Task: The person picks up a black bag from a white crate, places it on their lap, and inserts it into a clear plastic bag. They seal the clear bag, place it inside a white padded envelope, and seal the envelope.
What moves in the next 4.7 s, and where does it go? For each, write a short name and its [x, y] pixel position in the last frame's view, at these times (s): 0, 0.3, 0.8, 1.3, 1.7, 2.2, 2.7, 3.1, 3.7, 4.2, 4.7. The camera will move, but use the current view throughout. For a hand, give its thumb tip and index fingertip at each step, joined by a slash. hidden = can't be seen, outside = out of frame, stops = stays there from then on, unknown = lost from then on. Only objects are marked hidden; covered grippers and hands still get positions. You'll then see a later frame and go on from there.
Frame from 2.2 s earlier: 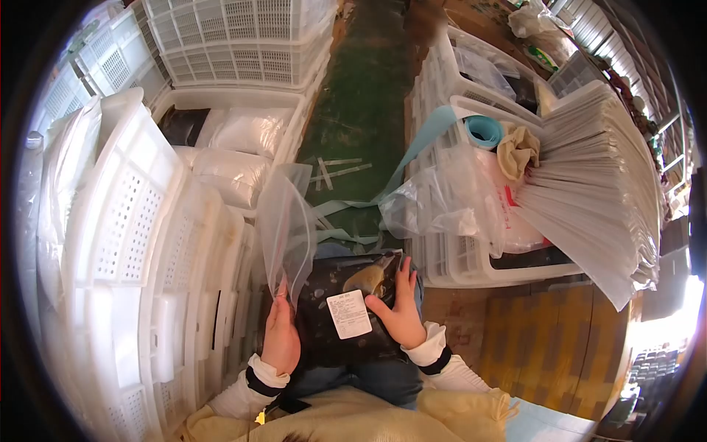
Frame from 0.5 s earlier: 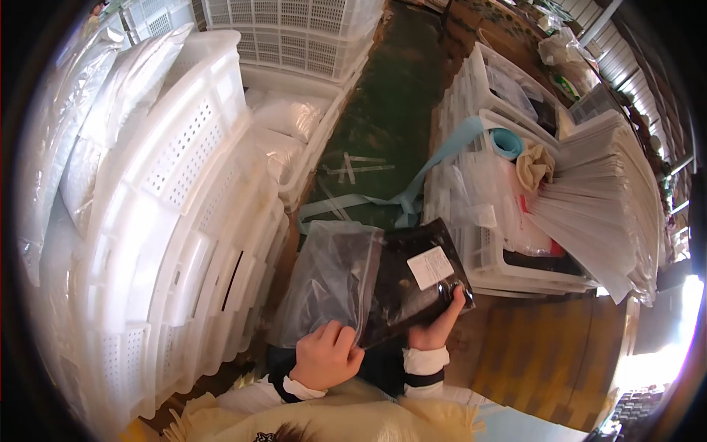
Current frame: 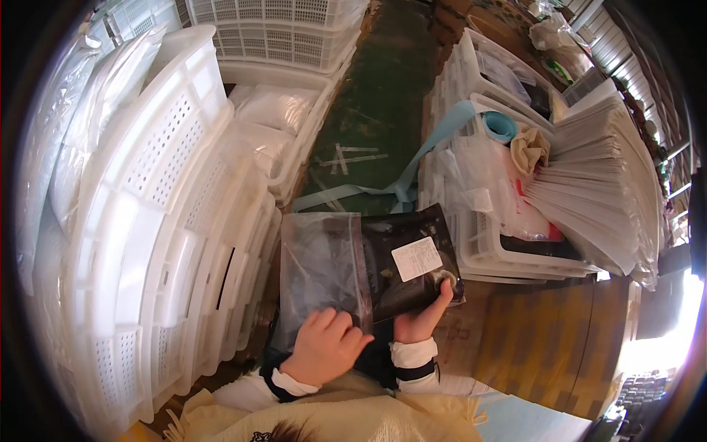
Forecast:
black pouch with white label: [392, 269] [397, 267] [400, 265] [403, 262] [401, 263] [447, 208] [387, 158] [401, 203] [377, 288] [369, 279] [371, 295]
clear zip bag: [323, 274] [313, 270] [324, 267] [345, 271] [336, 293] [366, 315] [420, 304] [408, 312] [380, 306] [372, 288] [374, 288]
left hand: [361, 346]/[349, 337] [358, 337]/[342, 306] [347, 339]/[346, 316] [381, 342]/[393, 308] [355, 256]/[358, 222] [352, 235]/[375, 169] [329, 251]/[333, 178] [355, 260]/[338, 162] [361, 238]/[339, 198] [322, 180]/[312, 175] [351, 257]/[345, 235]
right hand: [451, 281]/[431, 261] [450, 286]/[429, 266] [449, 290]/[426, 268] [443, 292]/[419, 270] [443, 293]/[421, 271] [529, 213]/[510, 184] [462, 285]/[472, 221] [468, 233]/[451, 191] [432, 218]/[420, 216] [437, 200]/[426, 200] [402, 265]/[413, 232]

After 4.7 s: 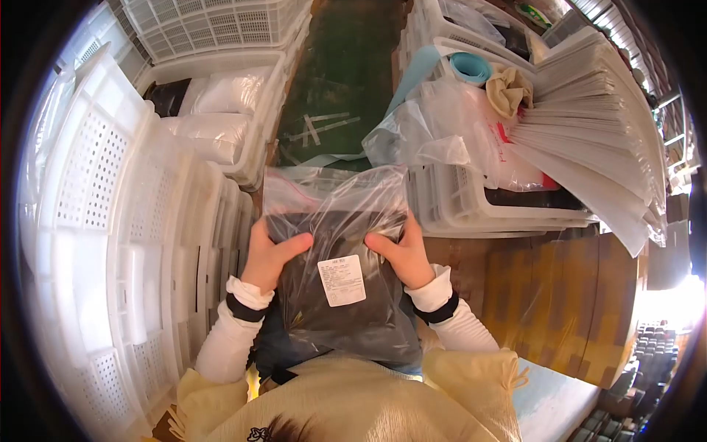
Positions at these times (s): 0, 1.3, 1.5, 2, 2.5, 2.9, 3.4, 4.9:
black pouch with white label: [338, 276] [331, 254] [332, 255] [331, 256] [327, 230] [327, 230] [324, 249] [326, 270]
clear zip bag: [340, 267] [329, 244] [331, 248] [327, 252] [320, 242] [320, 239] [319, 241] [325, 244]
left hand: [307, 237]/[301, 212] [285, 322]/[278, 313] [283, 323]/[278, 315] [282, 324]/[280, 321] [282, 325]/[280, 323] [276, 312]/[276, 315] [271, 223]/[280, 229] [294, 178]/[294, 179]
right hand: [367, 238]/[379, 197] [353, 142]/[352, 132] [353, 178]/[348, 178] [346, 186]/[351, 180] [342, 145]/[349, 142] [337, 146]/[343, 143] [333, 157]/[339, 158] [362, 182]/[365, 189]

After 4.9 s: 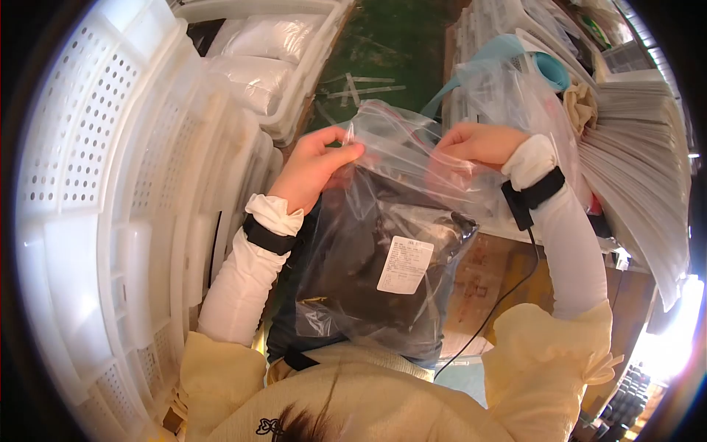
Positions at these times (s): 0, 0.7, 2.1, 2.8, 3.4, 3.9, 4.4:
black pouch with white label: [381, 263] [376, 268] [384, 273] [383, 290] [381, 301] [366, 297] [356, 295]
clear zip bag: [384, 232] [379, 232] [389, 223] [387, 243] [385, 254] [367, 243] [355, 246]
left hand: [360, 148]/[358, 148] [355, 133]/[356, 135] [326, 144]/[327, 145] [324, 215]/[324, 199] [307, 165]/[311, 168] [287, 137]/[289, 138] [293, 140]/[293, 137]
right hand: [439, 169]/[436, 176] [406, 177]/[410, 179] [475, 152]/[456, 157] [441, 234]/[431, 222] [497, 184]/[487, 178] [426, 127]/[424, 83] [318, 136]/[327, 136]

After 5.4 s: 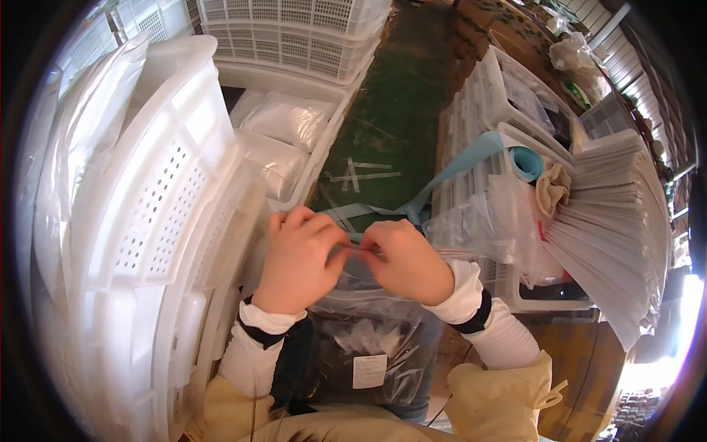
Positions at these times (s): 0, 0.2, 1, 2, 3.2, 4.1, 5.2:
black pouch with white label: [367, 360] [369, 360] [388, 365] [395, 371] [373, 376] outside outside
clear zip bag: [367, 328] [369, 328] [388, 333] [396, 341] [372, 359] [439, 421] [439, 421]
white padded envelope: hidden hidden hidden hidden [600, 291] [540, 275] [425, 194]
left hand: [345, 253]/[341, 250] [346, 250]/[345, 248] [385, 258]/[386, 256] [428, 273]/[425, 268] [347, 376]/[323, 317] [330, 362]/[232, 307] [411, 286]/[419, 244]
right hand: [365, 256]/[368, 253] [380, 256]/[383, 254] [418, 266]/[424, 264] [467, 276]/[472, 272] [402, 360]/[439, 323] [522, 380]/[539, 371] [477, 261]/[477, 236]

